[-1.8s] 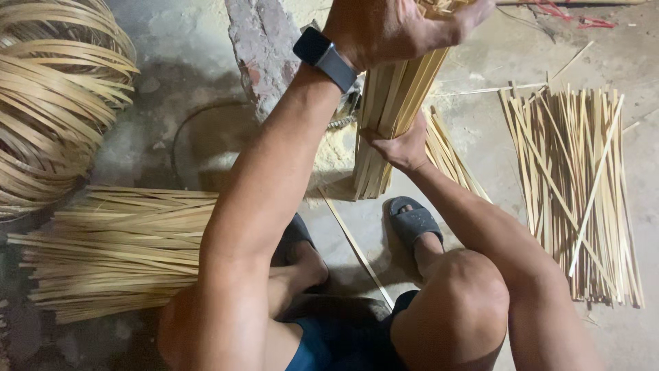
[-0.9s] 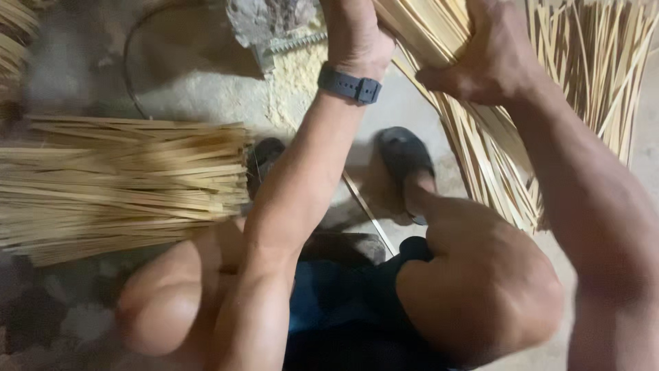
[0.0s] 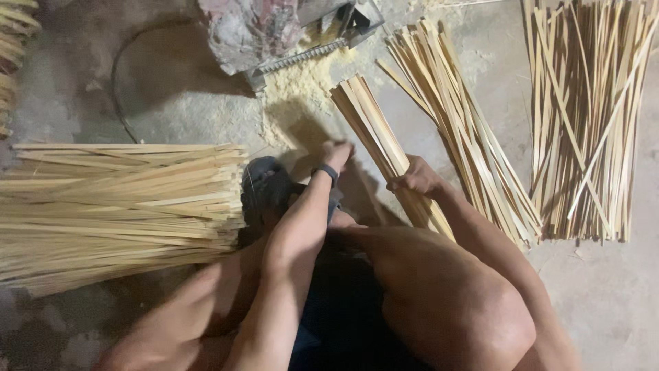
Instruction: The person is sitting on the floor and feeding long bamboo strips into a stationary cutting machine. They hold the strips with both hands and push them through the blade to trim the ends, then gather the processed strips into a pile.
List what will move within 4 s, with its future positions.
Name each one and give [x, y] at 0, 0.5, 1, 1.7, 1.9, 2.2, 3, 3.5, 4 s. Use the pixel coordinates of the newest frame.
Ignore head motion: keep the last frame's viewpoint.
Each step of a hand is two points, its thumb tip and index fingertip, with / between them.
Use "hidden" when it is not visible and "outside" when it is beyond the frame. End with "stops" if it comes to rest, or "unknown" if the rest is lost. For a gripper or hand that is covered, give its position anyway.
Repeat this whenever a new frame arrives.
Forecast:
bundle of bamboo strips: [393, 165] [374, 137] [365, 156] [382, 131] [391, 116] [400, 106] [393, 100] stops
left hand: [348, 142]/[350, 144] [383, 90]/[374, 90] [325, 103]/[330, 93] [344, 84]/[346, 81] [329, 89]/[335, 89] [331, 89]/[304, 73] [368, 58]/[375, 57] [358, 56]/[364, 53] [353, 55]/[359, 52]
right hand: [399, 179]/[391, 172] [377, 178]/[395, 148] [366, 189]/[385, 151] [375, 116]/[375, 118] [383, 100]/[375, 102] [385, 97]/[380, 91] [378, 100]/[392, 82] [392, 70]/[392, 67] [409, 56]/[406, 50]

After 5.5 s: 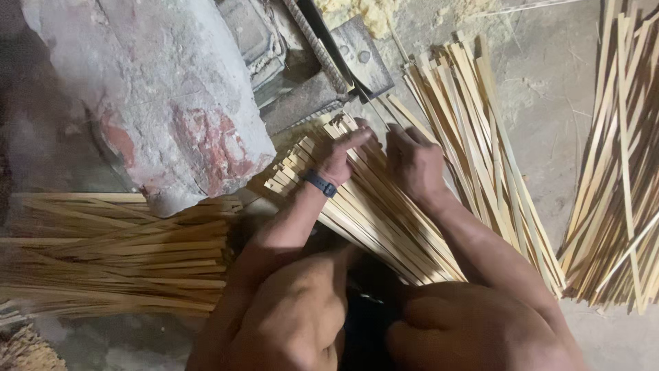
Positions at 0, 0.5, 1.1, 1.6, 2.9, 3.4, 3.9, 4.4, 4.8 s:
left hand: [362, 140]/[367, 127] [361, 135]/[365, 135] [357, 143]/[367, 122] [350, 141]/[358, 135] [360, 144]/[369, 141] [365, 144]/[372, 136] [359, 148]/[366, 129] [360, 144]/[367, 143] [362, 150]/[372, 142]
right hand: [391, 137]/[387, 131] [412, 171]/[408, 157] [411, 167]/[407, 165] [365, 124]/[376, 135] [397, 149]/[393, 130] [405, 169]/[407, 153] [411, 157]/[406, 143] [412, 157]/[410, 150] [406, 178]/[403, 168]

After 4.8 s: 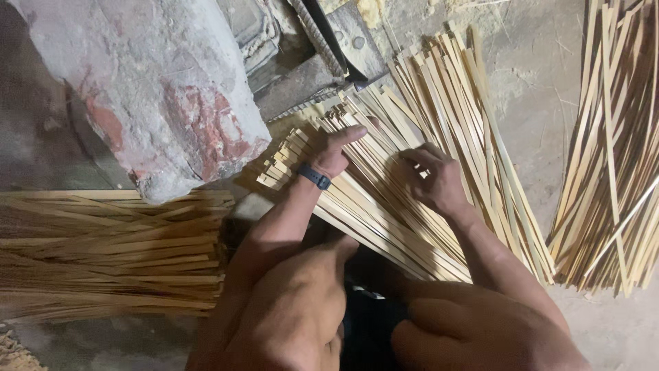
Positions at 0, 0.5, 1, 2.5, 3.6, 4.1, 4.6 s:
left hand: [359, 138]/[368, 130] [358, 130]/[366, 123] [357, 131]/[363, 123] [352, 136]/[356, 136] [349, 130]/[356, 130] [361, 129]/[368, 133] [347, 130]/[357, 125]
right hand: [403, 165]/[401, 154] [399, 132]/[398, 120] [401, 134]/[401, 122] [384, 118]/[379, 123] [385, 118]/[382, 105] [410, 150]/[408, 133] [382, 117]/[376, 103]

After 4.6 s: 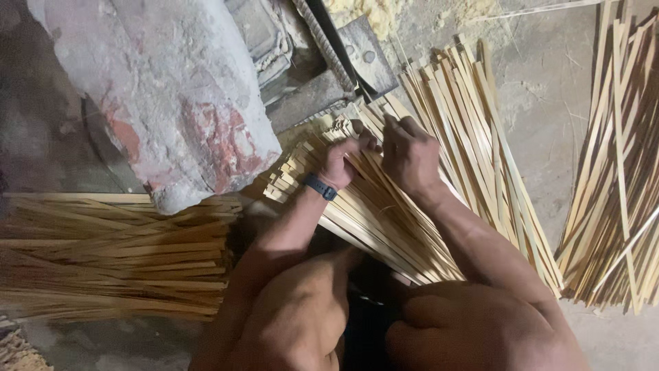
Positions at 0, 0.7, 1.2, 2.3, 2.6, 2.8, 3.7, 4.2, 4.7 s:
right hand: [390, 129]/[384, 115] [400, 171]/[399, 156] [380, 125]/[379, 111] [411, 160]/[408, 147] [415, 149]/[407, 142] [421, 150]/[418, 142] [391, 130]/[384, 119] [406, 156]/[400, 154] [398, 135]/[391, 126]

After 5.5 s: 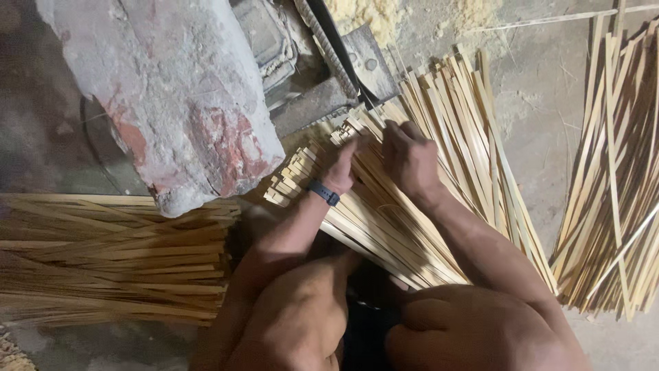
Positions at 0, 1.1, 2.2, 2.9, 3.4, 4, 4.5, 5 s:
left hand: [353, 148]/[365, 137] [357, 145]/[360, 144] [369, 148]/[375, 140] [366, 153]/[372, 143] [359, 149]/[370, 143] [368, 151]/[372, 138] [369, 154]/[380, 145] [362, 147]/[372, 144]
right hand: [390, 132]/[385, 125] [387, 127]/[385, 125] [417, 158]/[412, 154] [402, 175]/[407, 154] [379, 136]/[383, 129] [403, 152]/[398, 148] [413, 165]/[414, 151] [394, 139]/[389, 139]

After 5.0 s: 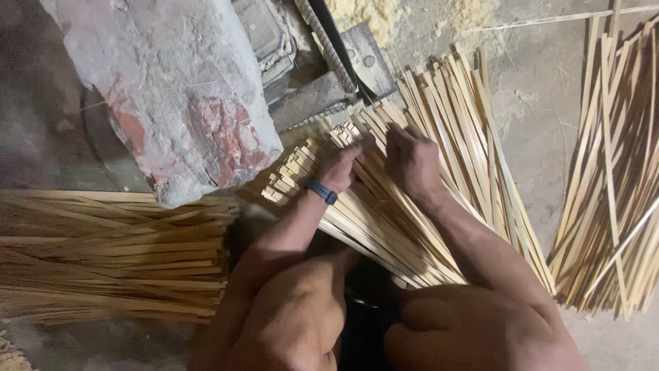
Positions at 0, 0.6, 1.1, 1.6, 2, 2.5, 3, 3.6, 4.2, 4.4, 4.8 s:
left hand: [361, 145]/[371, 142] [371, 146]/[375, 149] [361, 153]/[371, 145] [363, 147]/[372, 141] [369, 149]/[376, 142] [367, 149]/[372, 144] [367, 148]/[376, 146] [365, 158]/[376, 149] [352, 146]/[364, 142] [349, 146]/[363, 140] [356, 162]/[376, 137]
right hand: [392, 134]/[387, 135] [408, 165]/[402, 153] [402, 141]/[395, 130] [385, 134]/[386, 133] [410, 163]/[407, 154] [374, 129]/[382, 135] [403, 179]/[402, 175] [413, 161]/[411, 161] [387, 127]/[385, 130] [378, 119]/[379, 121] [409, 164]/[407, 160]

